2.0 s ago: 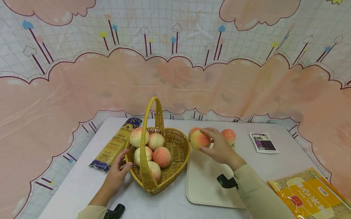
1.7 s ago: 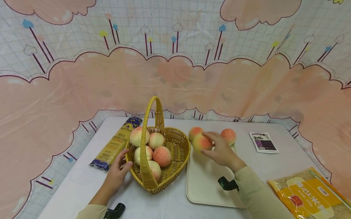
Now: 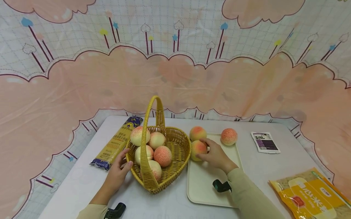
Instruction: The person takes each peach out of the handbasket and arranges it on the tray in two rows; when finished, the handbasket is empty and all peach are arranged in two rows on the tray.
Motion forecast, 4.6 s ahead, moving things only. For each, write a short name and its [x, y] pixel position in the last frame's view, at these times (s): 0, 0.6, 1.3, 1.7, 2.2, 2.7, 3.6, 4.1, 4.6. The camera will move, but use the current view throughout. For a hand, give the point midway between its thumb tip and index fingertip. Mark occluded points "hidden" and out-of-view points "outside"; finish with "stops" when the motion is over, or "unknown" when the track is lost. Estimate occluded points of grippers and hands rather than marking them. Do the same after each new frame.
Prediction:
right hand: [194, 147] [194, 147] [194, 146] [196, 144] [191, 141] [179, 143] [163, 148] [159, 151] [157, 154]

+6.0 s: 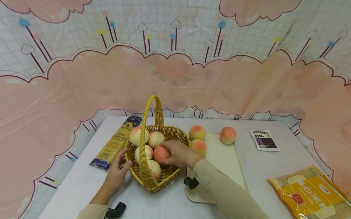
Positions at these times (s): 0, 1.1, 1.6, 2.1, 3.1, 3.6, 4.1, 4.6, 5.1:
red speckled peach: [162, 155] [178, 145] [194, 144] [209, 145] [227, 148] [230, 150] stops
right hand: [157, 152] [175, 144] [191, 143] [206, 143] [224, 146] [227, 147] stops

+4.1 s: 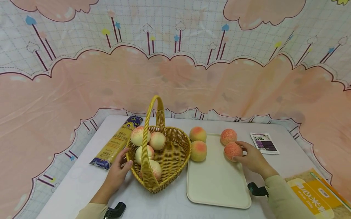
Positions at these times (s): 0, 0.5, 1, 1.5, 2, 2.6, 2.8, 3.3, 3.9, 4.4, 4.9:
right hand: [230, 150] [230, 150] [230, 150] [230, 150] [229, 143] [203, 146] [194, 146] [173, 152] [161, 158] [153, 163] [150, 168]

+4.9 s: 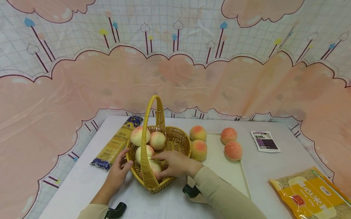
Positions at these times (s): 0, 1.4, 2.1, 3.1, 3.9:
pale peach with pink speckles: [152, 170] [156, 170] [162, 164] [163, 160] [164, 158]
right hand: [150, 167] [154, 165] [161, 160] [158, 158] [157, 157]

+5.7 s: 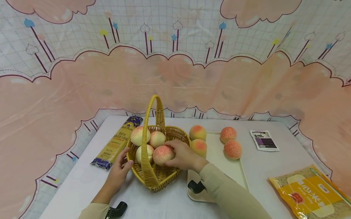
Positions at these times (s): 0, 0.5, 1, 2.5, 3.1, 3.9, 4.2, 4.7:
pale peach with pink speckles: [163, 156] [170, 151] [187, 147] [201, 153] [199, 162] [199, 166] stops
right hand: [159, 154] [167, 149] [184, 146] [198, 153] [197, 161] [197, 166] stops

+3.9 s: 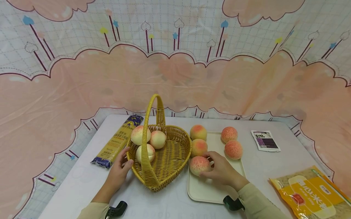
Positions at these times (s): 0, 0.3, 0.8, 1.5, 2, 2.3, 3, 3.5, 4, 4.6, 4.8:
right hand: [197, 166] [197, 166] [196, 166] [196, 162] [197, 162] [197, 162] [193, 154] [181, 141] [168, 135] [158, 135] [157, 136]

